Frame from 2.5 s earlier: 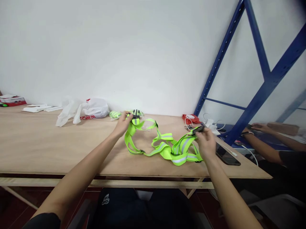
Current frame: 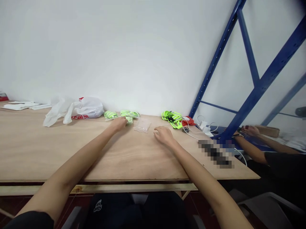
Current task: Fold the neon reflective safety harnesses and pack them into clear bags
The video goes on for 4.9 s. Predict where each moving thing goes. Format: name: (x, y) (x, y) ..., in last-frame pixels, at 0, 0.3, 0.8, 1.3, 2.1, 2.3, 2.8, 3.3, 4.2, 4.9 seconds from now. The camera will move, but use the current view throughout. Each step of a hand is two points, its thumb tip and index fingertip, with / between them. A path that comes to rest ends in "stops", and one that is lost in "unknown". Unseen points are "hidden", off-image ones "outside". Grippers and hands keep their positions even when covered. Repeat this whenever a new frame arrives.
neon reflective harness: (128, 120) (124, 121) (126, 133) (135, 133) (137, 130) (137, 132) (138, 129) (147, 125) (156, 116) (144, 126)
clear plastic bag: (142, 127) (146, 127) (150, 117) stops
clear plastic bag: (128, 122) (124, 120) (131, 130) (137, 133) (139, 130) (138, 131) (136, 128) (132, 125) hidden (117, 130)
left hand: (126, 123)/(126, 125) (125, 115)/(123, 118) (138, 125)/(133, 127) (142, 128)/(139, 131) (138, 123)/(136, 125) (136, 121)/(137, 121) (132, 120)/(132, 121) (130, 119)/(129, 122) unknown
right hand: (155, 132)/(154, 130) (140, 135)/(140, 136) (142, 124)/(142, 131) (139, 130)/(141, 133) (147, 130)/(147, 130) (146, 132)/(140, 131) (140, 132)/(141, 129) (152, 125)/(150, 125) (161, 120)/(160, 120) (153, 120)/(150, 120)

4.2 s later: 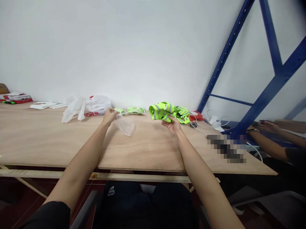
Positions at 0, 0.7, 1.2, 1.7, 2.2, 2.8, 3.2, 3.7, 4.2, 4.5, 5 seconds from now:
neon reflective harness: (162, 111) (150, 121) (149, 115) (149, 121) (145, 120) (145, 121) (147, 123) (147, 123) (148, 123) (147, 124) (151, 125)
right hand: (167, 115)/(166, 116) (158, 115)/(156, 115) (170, 112)/(170, 113) (152, 119)/(151, 114) (153, 121)/(151, 119) (149, 122)/(150, 125) (152, 121)/(150, 117) (154, 120)/(150, 116) (155, 121)/(152, 117) (156, 124)/(159, 122) (168, 111)/(169, 113)

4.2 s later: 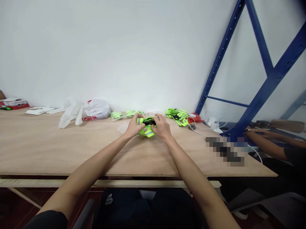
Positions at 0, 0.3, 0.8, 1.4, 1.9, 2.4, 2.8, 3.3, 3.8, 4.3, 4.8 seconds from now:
neon reflective harness: (147, 127) (146, 127) (150, 128) (152, 138) (168, 115) (176, 116) stops
neon reflective harness: hidden hidden hidden (139, 114) (139, 114) (139, 114) (139, 114) (139, 114) (142, 115) (148, 129) (149, 140)
clear plastic bag: (123, 128) (123, 128) (123, 128) (123, 128) (129, 126) (140, 125) (144, 134) (166, 116) (166, 116) (157, 120) (152, 117)
clear plastic bag: hidden hidden hidden (139, 114) (139, 114) (139, 114) (139, 114) (139, 114) (143, 116) (148, 131) (150, 142)
left hand: (142, 124)/(143, 118) (139, 125)/(141, 119) (141, 123)/(140, 115) (148, 131)/(149, 118) (131, 134)/(130, 125) (140, 119)/(143, 123) (134, 118)/(136, 128) (138, 126)/(139, 124) (144, 124)/(146, 120) (144, 139)/(147, 136) (149, 151)/(149, 152)
right hand: (154, 124)/(151, 120) (155, 127)/(157, 126) (166, 114)/(167, 116) (150, 133)/(147, 122) (166, 119)/(168, 106) (149, 136)/(148, 123) (155, 130)/(152, 132) (158, 135)/(157, 132) (176, 128)/(173, 122) (164, 128)/(160, 124) (164, 128)/(159, 118)

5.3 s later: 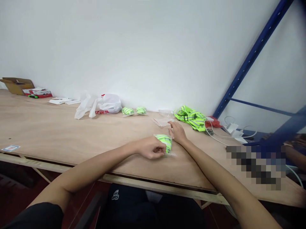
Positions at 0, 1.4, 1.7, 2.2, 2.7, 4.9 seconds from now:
neon reflective harness: (164, 143) (158, 132) (158, 125) (156, 125) (158, 131) hidden
clear plastic bag: (164, 145) (159, 131) (160, 125) (159, 125) (162, 132) (153, 116)
left hand: (161, 155)/(162, 156) (165, 129)/(158, 131) (158, 127)/(156, 128) (155, 134)/(157, 117) (158, 134)/(159, 128) (152, 111)/(152, 112)
right hand: (170, 130)/(166, 122) (160, 134)/(159, 135) (169, 131)/(171, 133) (166, 127)/(164, 126) (163, 136)/(161, 128) unknown

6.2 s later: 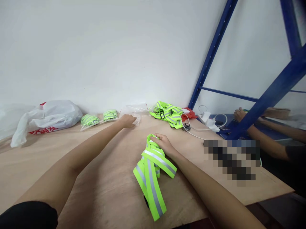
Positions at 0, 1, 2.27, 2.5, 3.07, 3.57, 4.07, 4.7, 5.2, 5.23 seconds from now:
neon reflective harness: (153, 170) (137, 136) (119, 153) (118, 156) (118, 158) (111, 160) (108, 157) (108, 161) (113, 156) (112, 157)
left hand: (134, 124)/(133, 122) (118, 114)/(114, 119) (127, 151)/(135, 145) (129, 152)/(137, 146) (132, 155)/(134, 141) (121, 142)/(122, 136) (108, 130)/(112, 131) (129, 166)/(129, 134) (131, 154)/(136, 143) (131, 154)/(136, 144)
right hand: (149, 137)/(154, 142) (167, 125)/(163, 122) (135, 149)/(139, 149) (136, 149)/(140, 149) (139, 147)/(138, 142) (144, 136)/(145, 132) (144, 137)/(147, 137) (125, 150)/(127, 136) (141, 131)/(141, 135) (143, 130)/(142, 133)

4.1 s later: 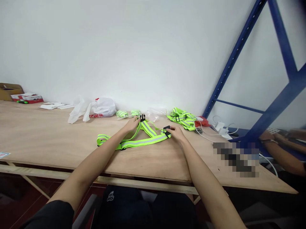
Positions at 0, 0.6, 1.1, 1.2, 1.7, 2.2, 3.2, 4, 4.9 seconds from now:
neon reflective harness: (139, 136) (140, 138) (143, 135) (143, 135) (150, 137) (177, 107) (177, 115) stops
bagged neon harness: (122, 114) (122, 114) (122, 114) (122, 114) (122, 114) (122, 114) hidden (141, 135) (145, 129)
left hand: (141, 119)/(142, 121) (154, 143)/(153, 125) (154, 138)/(158, 131) (154, 137)/(158, 131) (154, 133)/(162, 126) (131, 117)/(131, 112) unknown
right hand: (164, 128)/(165, 130) (152, 133)/(152, 126) (164, 122)/(162, 126) (165, 121)/(163, 125) (155, 137)/(153, 131) (179, 103)/(180, 100) (156, 136)/(153, 136) (149, 128)/(148, 133) (154, 131)/(155, 132)

